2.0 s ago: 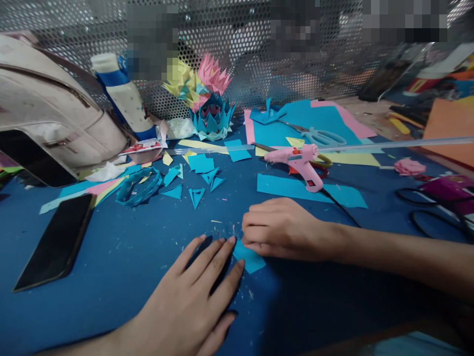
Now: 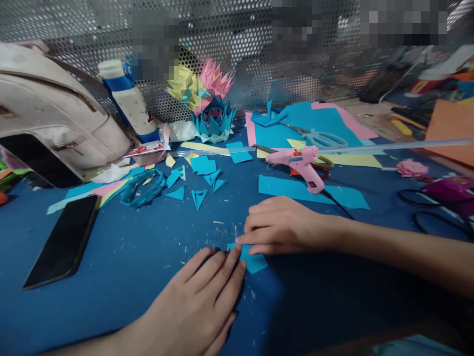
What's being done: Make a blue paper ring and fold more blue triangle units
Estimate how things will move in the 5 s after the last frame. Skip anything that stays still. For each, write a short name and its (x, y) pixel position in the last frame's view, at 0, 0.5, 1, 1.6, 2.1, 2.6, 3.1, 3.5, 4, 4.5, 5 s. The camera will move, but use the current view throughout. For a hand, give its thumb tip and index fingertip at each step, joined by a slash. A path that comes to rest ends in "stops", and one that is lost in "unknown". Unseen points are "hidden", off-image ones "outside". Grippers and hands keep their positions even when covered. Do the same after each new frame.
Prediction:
left hand: (241, 310)/(247, 267) (242, 308)/(249, 267) (236, 306)/(246, 268) (233, 303)/(247, 265) (235, 304)/(250, 270) (236, 300)/(245, 266) (236, 296)/(243, 264) (234, 300)/(243, 266) (225, 279)/(242, 258) (235, 248)/(239, 249) (235, 250)/(237, 251)
right hand: (252, 256)/(240, 245) (250, 264)/(237, 247) (250, 257)/(235, 245) (258, 253)/(271, 250) (244, 244)/(251, 238) (248, 244)/(249, 244) (248, 244)/(255, 253) (263, 258)/(268, 259) (251, 249)/(261, 248) (253, 255)/(254, 251) (253, 256)/(251, 250)

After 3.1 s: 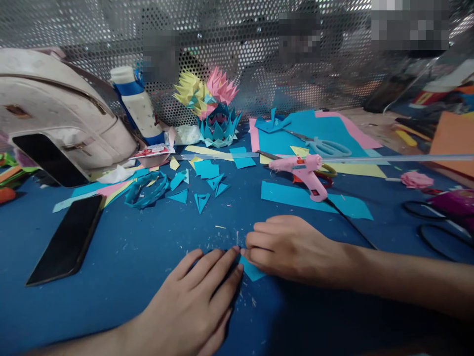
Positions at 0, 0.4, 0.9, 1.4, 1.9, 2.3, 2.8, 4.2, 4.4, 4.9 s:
blue folded paper triangle unit: (252, 267) (251, 265) (253, 266) (254, 269) (255, 269) (256, 272) (252, 258) (246, 248) stops
left hand: (236, 303)/(244, 270) (235, 307)/(244, 272) (226, 285)/(244, 264) (236, 254)/(241, 255) (236, 255)/(238, 256) (238, 260)/(241, 257) (236, 245)/(233, 257) (228, 233)/(220, 246) (231, 234)/(224, 247) (231, 240)/(221, 253)
right hand: (249, 251)/(257, 259) (264, 265)/(270, 267) (253, 256)/(262, 255) (254, 262)/(255, 257) (255, 263)/(253, 256) (256, 264)/(257, 260) (250, 245)/(254, 248) (245, 239)/(258, 244) (246, 240)/(259, 247) (246, 237)/(249, 245)

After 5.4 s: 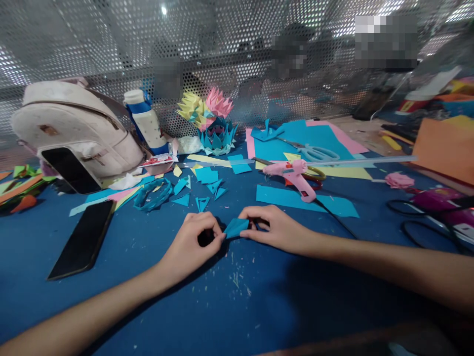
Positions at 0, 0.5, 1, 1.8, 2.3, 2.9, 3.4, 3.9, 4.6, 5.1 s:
blue folded paper triangle unit: (236, 228) (235, 245) (237, 253) (237, 261) stops
left hand: (223, 232)/(219, 242) (228, 239)/(230, 238) (228, 244)/(216, 260) (228, 243)/(227, 250) (229, 245)/(224, 256) (230, 254)/(223, 264) (237, 283)/(230, 276) (233, 272)/(235, 261) (230, 266)/(236, 262) (225, 249)/(232, 251)
right hand: (238, 235)/(240, 233) (239, 239)/(244, 239) (237, 238)/(244, 245) (241, 248)/(242, 250) (241, 250)/(250, 252) (242, 249)/(247, 251) (242, 275)/(224, 254) (253, 256)/(251, 253) (246, 259)/(239, 257) (245, 259)/(237, 251)

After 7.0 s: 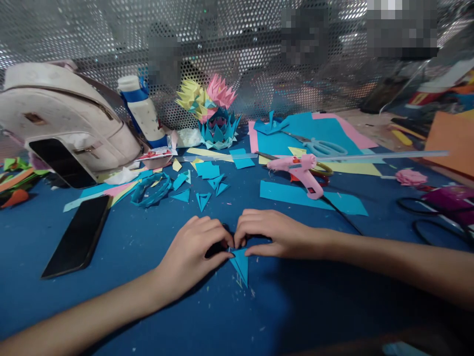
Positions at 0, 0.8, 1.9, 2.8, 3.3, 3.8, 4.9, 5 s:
blue folded paper triangle unit: (240, 264) (243, 267) (192, 224) (204, 223) (208, 219) (203, 225) (188, 200) (187, 200)
left hand: (232, 250)/(231, 249) (238, 260)/(229, 257) unknown
right hand: (243, 256)/(238, 249) (241, 261)/(241, 250) (189, 230)/(207, 228) (194, 229)/(209, 240) (202, 215)/(230, 228) (201, 215)/(229, 228) (208, 199)/(217, 216) (205, 204)/(215, 221)

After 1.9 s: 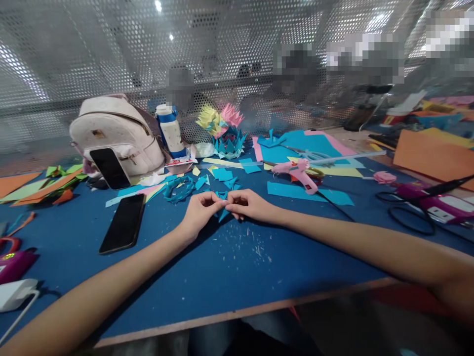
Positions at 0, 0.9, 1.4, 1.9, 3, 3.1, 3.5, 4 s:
blue folded paper triangle unit: (224, 207) (231, 207) (234, 204) (234, 204) (212, 195) stops
small blue paper square: (223, 175) (223, 175) (223, 175) (223, 175) (223, 175) (223, 175) (224, 175) (228, 164)
right hand: (222, 209)/(232, 212) (230, 205)/(235, 220) (235, 195)/(251, 209) (234, 195)/(251, 210) (236, 188)/(240, 203) (234, 191)/(239, 206) (231, 204)/(239, 217) (236, 197)/(241, 212)

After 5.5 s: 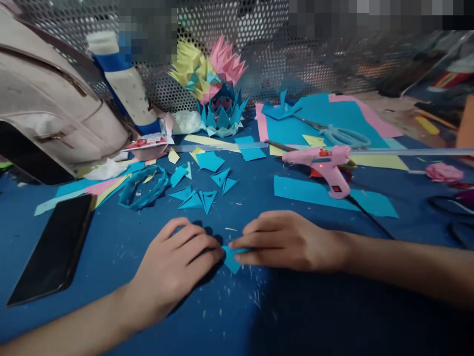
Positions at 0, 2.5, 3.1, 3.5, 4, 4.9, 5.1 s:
small blue paper square: (233, 258) (228, 252) (229, 261) (233, 258) (240, 263) (234, 289) (237, 290)
left hand: (216, 255)/(225, 252) (217, 299)/(229, 265) (223, 301)/(231, 268) (222, 305)/(235, 271) (216, 303)/(236, 281) (233, 266)/(227, 250) (230, 261)/(224, 253)
right hand: (255, 259)/(237, 258) (254, 261)/(234, 259) (253, 258)/(234, 248) (254, 246)/(233, 239) (253, 244)/(233, 239) (242, 250)/(243, 250) (242, 253)/(246, 248)

